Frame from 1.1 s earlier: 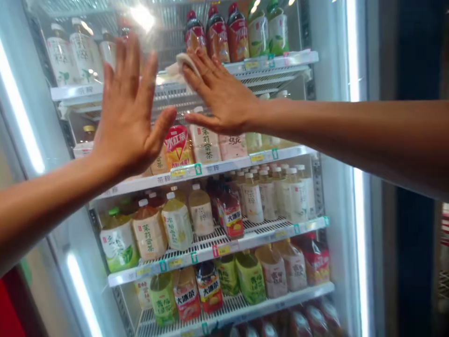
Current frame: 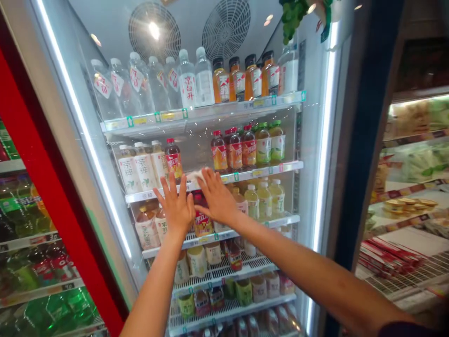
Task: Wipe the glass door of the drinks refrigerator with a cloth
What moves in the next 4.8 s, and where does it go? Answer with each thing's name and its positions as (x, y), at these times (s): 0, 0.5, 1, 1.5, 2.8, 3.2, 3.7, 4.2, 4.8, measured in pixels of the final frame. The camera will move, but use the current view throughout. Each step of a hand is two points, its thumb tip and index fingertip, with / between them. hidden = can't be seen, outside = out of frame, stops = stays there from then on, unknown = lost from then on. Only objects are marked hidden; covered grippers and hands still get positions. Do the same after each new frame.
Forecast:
small white cloth: (199, 179) (208, 199) (209, 202) (211, 204) (217, 198) (223, 175) (219, 190) (212, 202) (211, 212)
left hand: (190, 195)/(184, 176) (192, 202)/(191, 185) (191, 203)/(191, 187) stops
right hand: (194, 203)/(198, 173) (202, 213)/(203, 191) (204, 214)/(206, 194) (204, 219)/(208, 199) (206, 217)/(215, 196) (210, 201)/(222, 179) (206, 211)/(217, 189) (201, 223)/(210, 199) (202, 229)/(209, 203)

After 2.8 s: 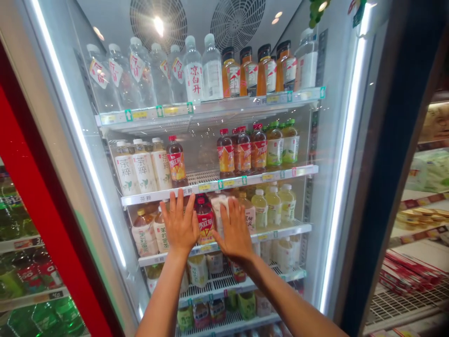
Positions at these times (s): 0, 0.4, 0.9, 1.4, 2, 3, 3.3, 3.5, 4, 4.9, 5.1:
small white cloth: (222, 206) (230, 180) (225, 196) (217, 210) (215, 221) (233, 188) (230, 218) (232, 183) (236, 179) (209, 211) (207, 186)
right hand: (209, 227)/(221, 203) (214, 209)/(230, 184) (210, 220)/(224, 196) (203, 233)/(215, 208) (205, 241)/(214, 211) (218, 215)/(232, 190) (217, 233)/(230, 210) (219, 209)/(235, 186) (220, 205)/(237, 182) (200, 233)/(207, 209) (205, 216)/(208, 192)

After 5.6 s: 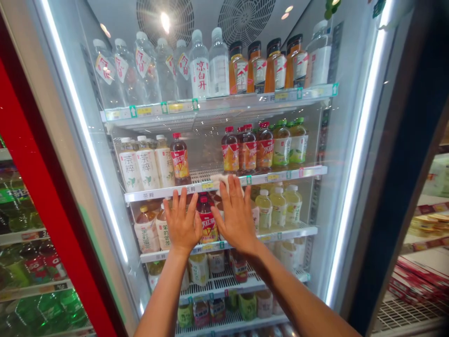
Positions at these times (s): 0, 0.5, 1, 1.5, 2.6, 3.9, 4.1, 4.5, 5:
small white cloth: (222, 183) (237, 198) (246, 202) (293, 194) (304, 191) (284, 225) (318, 167) (305, 184) (301, 161)
left hand: (195, 212)/(197, 194) (195, 211)/(196, 193) (194, 211)/(195, 193) (264, 214)/(275, 194) (282, 197)/(297, 177) (281, 198)/(295, 178) (281, 198)/(296, 177) (282, 197)/(295, 177) (260, 192)/(275, 171)
right hand: (213, 211)/(222, 187) (228, 224)/(238, 201) (234, 225)/(247, 203) (274, 211)/(298, 191) (288, 206)/(312, 187) (277, 227)/(295, 207) (295, 193)/(320, 173) (287, 202)/(309, 182) (274, 182)/(299, 154)

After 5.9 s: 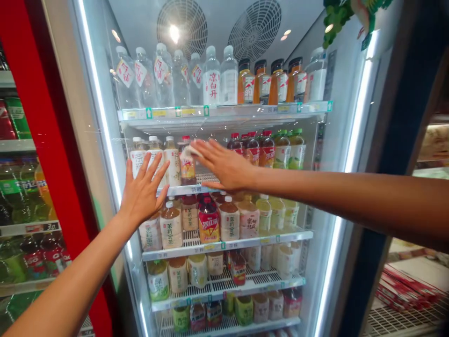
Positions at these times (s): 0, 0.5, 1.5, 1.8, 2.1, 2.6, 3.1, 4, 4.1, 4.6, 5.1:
small white cloth: (191, 152) (208, 113) (269, 160) (338, 111) (309, 143) (294, 112) (235, 111) (197, 176) (197, 206) (207, 233) (231, 235)
left hand: (169, 187)/(173, 161) (177, 184)/(182, 159) (263, 168)/(286, 141) (270, 169)/(292, 143) (270, 170)/(289, 146) (241, 169)/(254, 146) (198, 183)/(207, 161) (182, 223)/(178, 206) stops
right hand: (197, 189)/(187, 155) (201, 169)/(200, 131) (272, 190)/(276, 151) (293, 155)/(323, 121) (289, 173)/(310, 139) (254, 153)/(281, 117) (216, 162)/(232, 125) (186, 212)/(199, 186) (184, 235)/(196, 206) (189, 256)/(204, 223) (214, 250)/(230, 223)

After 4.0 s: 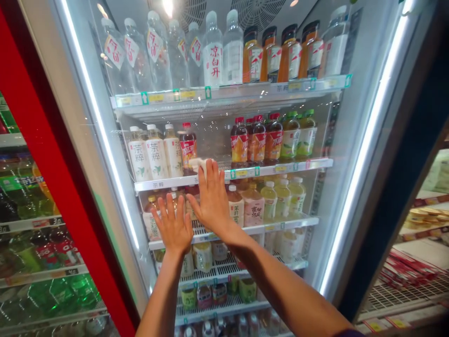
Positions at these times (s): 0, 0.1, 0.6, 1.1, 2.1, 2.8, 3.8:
small white cloth: (200, 166) (201, 196) (212, 223) (237, 225) (265, 195) (254, 189) (271, 213)
left hand: (186, 214)/(181, 198) (186, 214)/(181, 197) (186, 214)/(181, 198) (185, 215)/(181, 198) (237, 209)/(244, 191) stops
right hand: (190, 203)/(202, 176) (189, 226)/(201, 197) (195, 246)/(209, 214) (220, 239)/(236, 213) (251, 212)/(263, 192) (246, 216)/(256, 195) (260, 228)/(272, 210)

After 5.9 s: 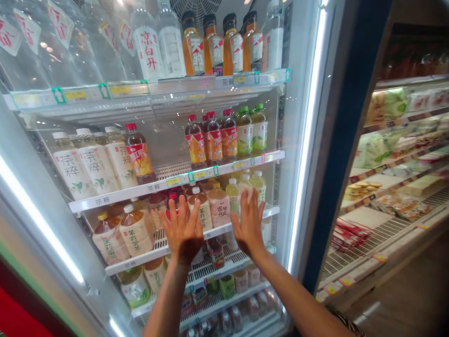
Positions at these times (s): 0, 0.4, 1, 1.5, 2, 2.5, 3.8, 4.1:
small white cloth: (246, 193) (270, 186) (306, 136) (297, 119) (238, 118) (165, 160) (215, 167) (265, 141)
left hand: (196, 217)/(198, 201) (235, 223)/(242, 204) (271, 192)/(282, 169) (256, 191)/(262, 166) (205, 187)/(210, 158) (136, 202)/(125, 176) (197, 195)/(200, 168) (238, 190)/(248, 164)
right hand: (231, 218)/(244, 198) (257, 207)/(271, 188) (285, 169)/(310, 142) (274, 156)/(296, 124) (224, 161)/(237, 127) (156, 199)/(160, 165) (215, 204)/(214, 171) (253, 181)/(262, 147)

